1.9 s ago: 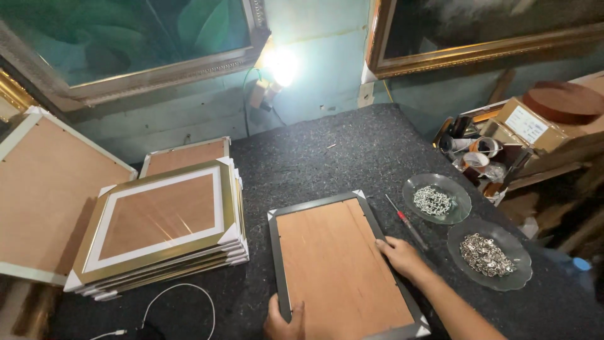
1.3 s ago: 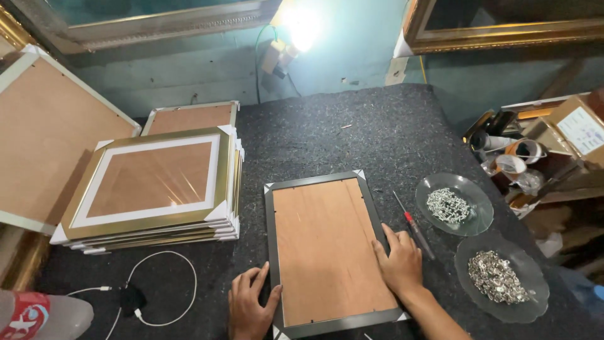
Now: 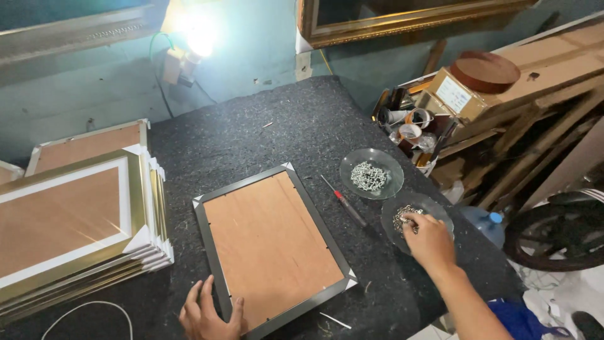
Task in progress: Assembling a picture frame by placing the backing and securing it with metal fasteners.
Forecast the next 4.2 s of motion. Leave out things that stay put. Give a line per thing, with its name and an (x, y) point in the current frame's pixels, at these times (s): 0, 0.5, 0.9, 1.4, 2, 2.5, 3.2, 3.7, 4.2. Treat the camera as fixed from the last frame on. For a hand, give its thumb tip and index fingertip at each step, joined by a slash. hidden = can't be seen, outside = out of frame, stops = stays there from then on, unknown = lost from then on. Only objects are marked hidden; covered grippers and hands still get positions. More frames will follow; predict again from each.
small metal ring hanger: hidden (423, 211) (401, 212) (368, 219) (357, 229) (352, 230) (356, 226) (341, 226) (342, 228)
small silver screw: hidden hidden hidden hidden hidden (377, 177) (359, 229) (345, 226) (346, 228)
left hand: (239, 297)/(212, 277) (350, 257)/(340, 236) (399, 215)/(403, 208) (373, 222)/(371, 219) (358, 230)/(360, 229) (351, 228)/(353, 228) (344, 224)/(332, 221) (344, 222)/(330, 212) (340, 229)/(328, 214)
right hand: (402, 226)/(401, 217) (422, 211)/(419, 202) (404, 209)/(394, 199) (379, 176)/(376, 170) (373, 178)/(373, 174) (381, 176)/(374, 178) (364, 230)/(352, 227) (350, 229)/(343, 221) (352, 228)/(347, 220)

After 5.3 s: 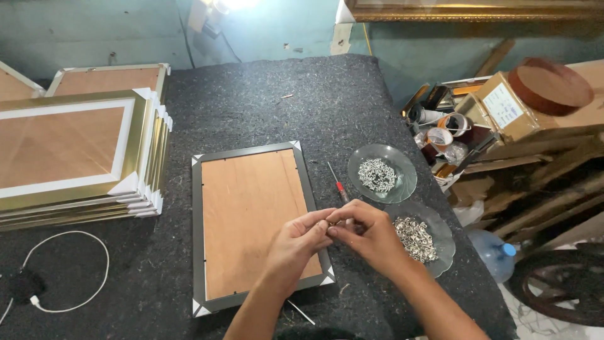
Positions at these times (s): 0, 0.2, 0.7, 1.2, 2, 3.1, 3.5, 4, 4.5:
screwdriver with red collar: (342, 191) (342, 191) (342, 191) (342, 191) (342, 191) (353, 203) (355, 220) (353, 220) (335, 211)
small metal ring hanger: (329, 224) (333, 225) (327, 218) (325, 217) (321, 223) (312, 218) (313, 215) (313, 218) (315, 221)
small silver screw: hidden hidden (333, 222) (329, 219) (322, 222) (314, 218) (315, 214) (316, 218) (317, 221)
left hand: (328, 224)/(338, 212) (331, 226)/(338, 224) (320, 214)/(320, 215) (323, 220)/(324, 217) (320, 226)/(319, 218) (310, 220)/(312, 216) (311, 219)/(312, 215) (312, 220)/(313, 216) (313, 221)/(316, 219)
right hand: (330, 229)/(329, 222) (332, 234)/(335, 227) (334, 224)/(345, 226) (333, 224)/(331, 218) (325, 226)/(324, 217) (370, 203)/(367, 211) (368, 215)/(370, 224) (365, 219)/(367, 222) (342, 213)/(335, 209)

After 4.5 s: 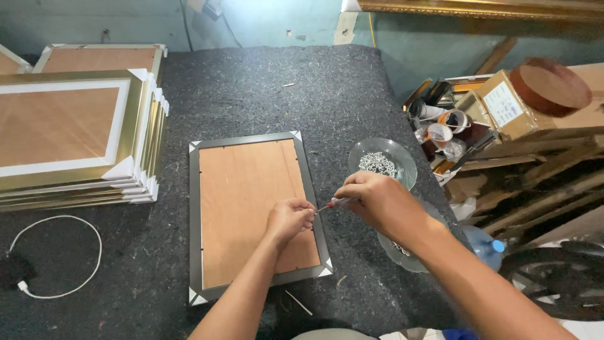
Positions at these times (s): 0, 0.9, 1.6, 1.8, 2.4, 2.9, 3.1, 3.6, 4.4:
screwdriver with red collar: (336, 202) (329, 198) (326, 198) (329, 198) (324, 199) (326, 196) (323, 198) stops
right hand: (345, 205)/(338, 201) (331, 196)/(332, 197) (328, 191)/(331, 195) (325, 188)/(351, 185) (322, 197)/(330, 189) (325, 193)/(331, 188) (329, 191)/(332, 191) (330, 187)/(335, 197) (340, 186)/(337, 194)

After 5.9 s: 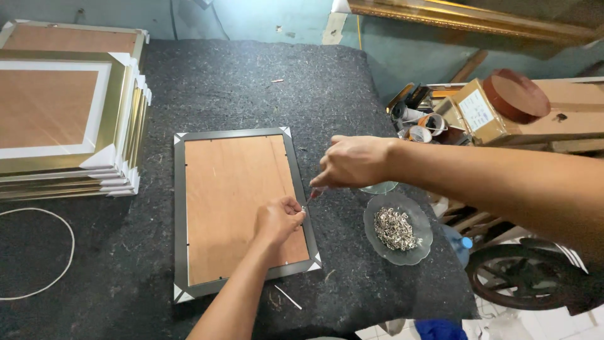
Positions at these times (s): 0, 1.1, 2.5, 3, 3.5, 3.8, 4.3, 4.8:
screwdriver with red collar: (316, 192) (317, 192) (313, 200) (312, 201) (341, 213) (342, 224) (330, 220) (330, 220)
left hand: (302, 217)/(301, 213) (302, 218)/(301, 213) (303, 220)/(305, 211) (303, 221)/(304, 211) (306, 218)/(305, 207) (310, 220)/(310, 213) (354, 221)/(349, 227) (401, 206)/(401, 203)
right hand: (323, 186)/(321, 189) (320, 180)/(325, 186) (320, 191)/(315, 198) (323, 198)/(325, 197) (352, 198)/(357, 215) (353, 253)/(349, 223) (394, 233)/(394, 217) (405, 221)/(404, 218)

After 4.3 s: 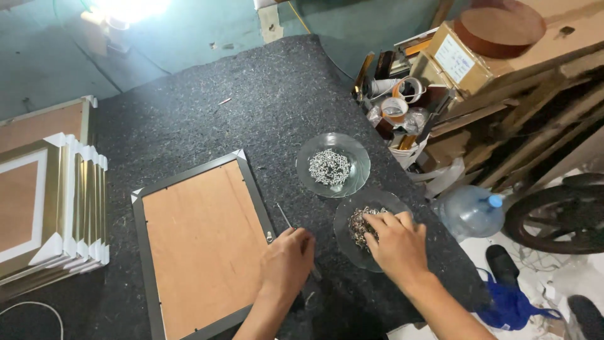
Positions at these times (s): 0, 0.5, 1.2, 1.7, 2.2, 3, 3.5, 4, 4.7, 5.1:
small metal ring hanger: hidden hidden (323, 216) (296, 266) (263, 284) (220, 304) (248, 278) (220, 281) (120, 327) (111, 326)
small silver screw: hidden hidden hidden hidden hidden hidden (337, 166) (282, 215) (136, 324) (124, 319)
left hand: (311, 239)/(308, 247) (360, 209)/(361, 204) (324, 212)/(318, 213) (299, 270)/(292, 265) (267, 287)/(260, 280) (220, 309)/(216, 298) (248, 285)/(241, 275) (220, 288)/(213, 277) (107, 338)/(104, 319) (102, 336)/(87, 322)
right hand: (364, 237)/(362, 219) (373, 221)/(375, 216) (344, 171)/(338, 162) (336, 168)/(338, 168) (332, 173)/(329, 173) (323, 187)/(325, 177) (339, 169)/(335, 165) (285, 219)/(282, 212) (142, 328)/(138, 320) (126, 319)/(132, 325)

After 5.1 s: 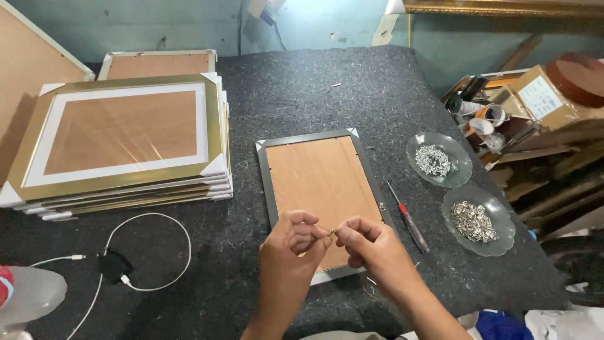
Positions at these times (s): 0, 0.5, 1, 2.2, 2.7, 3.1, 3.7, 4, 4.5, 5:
dark picture frame with wooden backing: (325, 202) (325, 202) (325, 202) (328, 204) (342, 194) stops
screwdriver with red collar: (407, 216) (407, 216) (407, 216) (410, 218) (385, 225) (324, 258) (325, 253) (324, 253) (325, 252) (330, 237)
small metal ring hanger: (330, 234) (328, 234) (308, 230) (284, 247) (294, 214) stops
small silver screw: (334, 232) (331, 233) (312, 230) hidden hidden (295, 217) stops
left hand: (329, 240)/(318, 224) (330, 240)/(329, 231) (307, 232)/(306, 235) (284, 252)/(283, 251) (293, 217)/(291, 217) stops
right hand: (340, 232)/(338, 240) (333, 233)/(334, 239) (324, 239)/(323, 235) (408, 239)/(414, 213) (381, 239)/(383, 218) (333, 280)/(322, 247) (338, 275)/(320, 247) (337, 276)/(319, 248) (336, 261)/(321, 251) (348, 261)/(330, 238)

